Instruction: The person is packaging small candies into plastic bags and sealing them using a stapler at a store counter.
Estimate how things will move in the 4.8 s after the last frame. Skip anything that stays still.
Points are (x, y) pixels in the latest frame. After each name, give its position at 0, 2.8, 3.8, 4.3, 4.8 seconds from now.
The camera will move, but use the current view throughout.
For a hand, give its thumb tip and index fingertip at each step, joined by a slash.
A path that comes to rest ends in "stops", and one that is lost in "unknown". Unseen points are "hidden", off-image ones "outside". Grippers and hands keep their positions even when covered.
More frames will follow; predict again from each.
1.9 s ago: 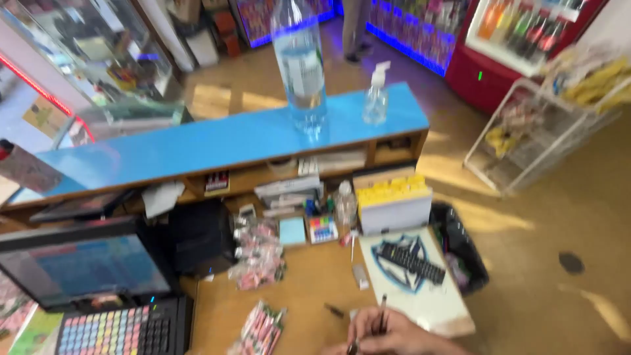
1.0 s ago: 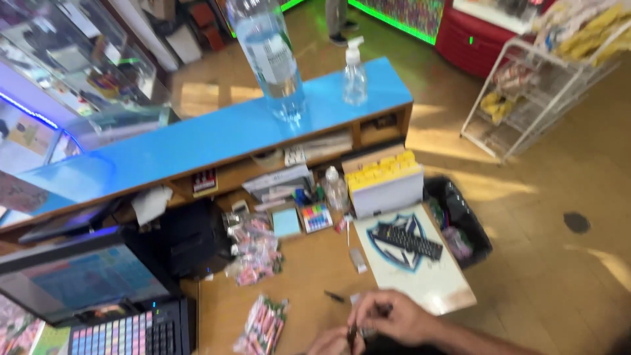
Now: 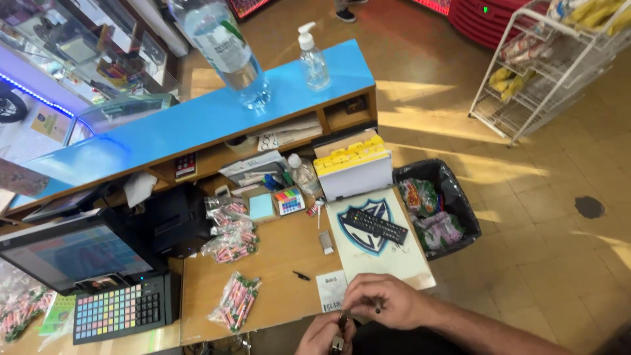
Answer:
blue plier stapler: (340, 333) (412, 327) (406, 334) (409, 316) (361, 349)
clear ballpoint pen: (373, 305) hidden hidden (440, 286) (425, 285)
left hand: (344, 322)/(344, 341) (414, 329)/(420, 340) (403, 337)/(408, 346) (398, 303)/(399, 310) (411, 315)/(417, 328)
right hand: (351, 313)/(344, 309) (426, 316)/(416, 316) (416, 324)/(412, 323) (426, 307)/(423, 309) (408, 302)/(410, 304)

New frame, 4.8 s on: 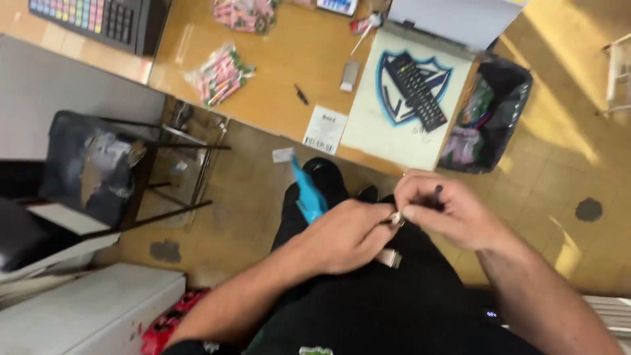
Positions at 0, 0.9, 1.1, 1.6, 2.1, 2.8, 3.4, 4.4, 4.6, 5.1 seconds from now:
blue plier stapler: (320, 209) (323, 209) (328, 219) (339, 208) (340, 203) (255, 187) (137, 116) (127, 88) (135, 93) (101, 72)
clear ballpoint pen: (432, 198) (413, 185) (420, 221) (480, 162) (535, 107) (310, 155) (288, 45) (276, 53) stops
left hand: (395, 215)/(389, 228) (361, 241)/(357, 255) (372, 245)/(361, 261) (360, 234)/(363, 249) (357, 229)/(358, 245) (259, 165)/(263, 175) (149, 93)/(149, 98) (133, 77)/(143, 70) (136, 75)/(156, 72) (116, 63)/(126, 69)
right hand: (400, 201)/(399, 203) (381, 221)/(385, 233) (393, 234)/(394, 243) (437, 175)/(428, 179) (512, 106)/(517, 114) (327, 156)/(319, 154) (287, 52)/(293, 39) (242, 58)/(245, 54) (226, 40)/(229, 35) (114, 57)/(107, 50)

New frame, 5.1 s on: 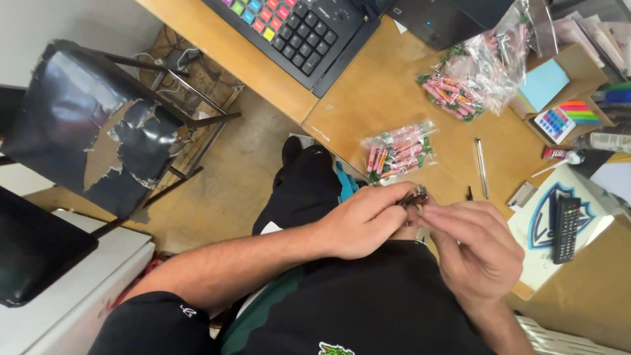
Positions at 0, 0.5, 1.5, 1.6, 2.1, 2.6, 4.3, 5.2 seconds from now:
blue plier stapler: (360, 197) (345, 197) (329, 203) (328, 202) (323, 201) (329, 198) (488, 289) (481, 301)
left hand: (400, 205)/(409, 217) (399, 202)/(401, 214) (392, 212)/(388, 222) (390, 210)/(383, 219) (392, 204)/(401, 212) (403, 202)/(404, 211) unknown
right hand: (424, 218)/(428, 215) (436, 202)/(421, 206) (410, 203)/(421, 204) (410, 200)/(418, 201) (403, 201)/(399, 203) (419, 214)/(416, 199) (511, 301)/(506, 259) (476, 323)/(502, 274)

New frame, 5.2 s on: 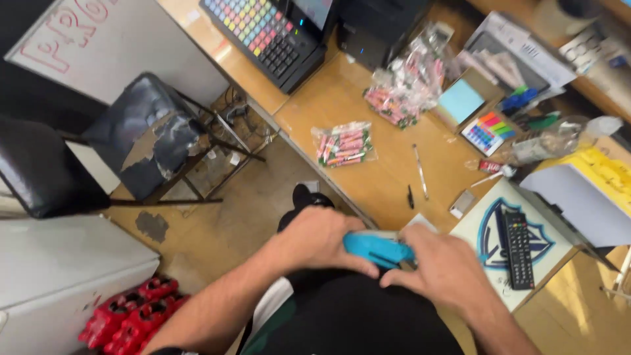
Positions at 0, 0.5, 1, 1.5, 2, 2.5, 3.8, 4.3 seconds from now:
blue plier stapler: (378, 249) (436, 230) (417, 192) (392, 149) (393, 163) (413, 153) (365, 143) (411, 156)
left hand: (374, 276)/(354, 240) (373, 204)/(395, 206) (345, 132)/(339, 122) (346, 132)/(350, 128) (349, 128)/(354, 125) (325, 124)/(324, 119) (324, 120)/(327, 118) (327, 121)/(329, 115)
right hand: (379, 282)/(409, 240) (407, 212)/(390, 202) (376, 167)/(386, 149) (372, 127)/(367, 107) (376, 142)/(378, 121) (380, 139)/(394, 115) (336, 136)/(350, 116) (363, 153)/(390, 136)

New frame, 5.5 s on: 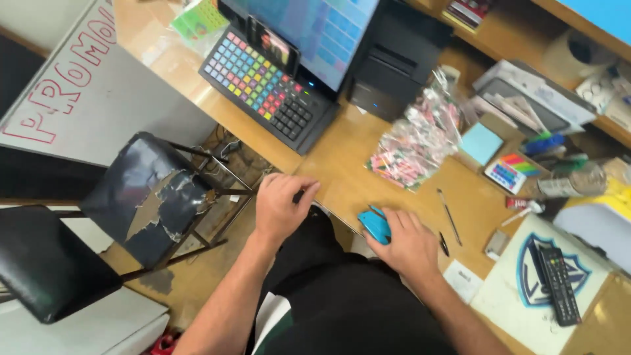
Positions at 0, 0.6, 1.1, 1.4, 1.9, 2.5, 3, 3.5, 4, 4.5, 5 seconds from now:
blue plier stapler: (377, 225) (390, 218) (382, 210) (355, 191) (382, 212) (382, 212) (382, 212) (382, 212) (382, 212) (377, 221) (387, 204)
small clear bag of pink candies: hidden hidden hidden outside (280, 141) (367, 190) (365, 194) (365, 196) (367, 197) (362, 188) (370, 212)
left hand: (320, 186)/(314, 184) (155, 24)/(156, 23) outside outside (275, 117)/(277, 122) (364, 155)/(373, 156) (357, 158)/(368, 159) (353, 164)/(361, 165) (370, 177)/(375, 165) (359, 167)/(363, 164) (369, 194)/(374, 193)
right hand: (364, 233)/(384, 212) (356, 209)/(375, 186) (348, 185)/(368, 176) (321, 143)/(321, 142) (271, 122)/(276, 122) (399, 172)/(399, 170) (403, 184)/(397, 169) (395, 191)/(397, 182) (388, 189)/(395, 179) (370, 243)/(396, 218) (393, 219)/(403, 200)

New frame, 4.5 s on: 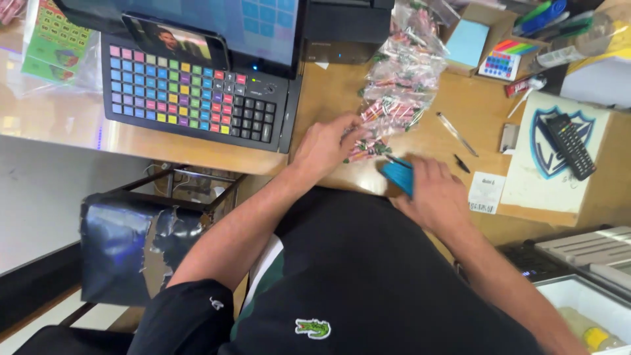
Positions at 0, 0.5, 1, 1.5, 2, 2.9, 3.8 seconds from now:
blue plier stapler: (399, 177) (409, 160) (412, 162) (381, 159) (435, 166) (393, 182) (391, 174)
small clear bag of pink candies: (365, 147) (383, 165) (379, 166) (371, 164) (385, 141) (386, 136) (386, 136)
left hand: (360, 135)/(362, 128) (384, 157)/(386, 151) (373, 156)/(375, 143) (369, 149)/(371, 140) (368, 131)/(370, 122) (115, 84)/(92, 71) (172, 98)/(140, 63)
right hand: (400, 198)/(414, 162) (418, 171)/(420, 146) (417, 170)/(429, 150) (390, 165)/(397, 143) (424, 182)/(447, 162) (376, 188)/(401, 156) (335, 179)/(340, 164)

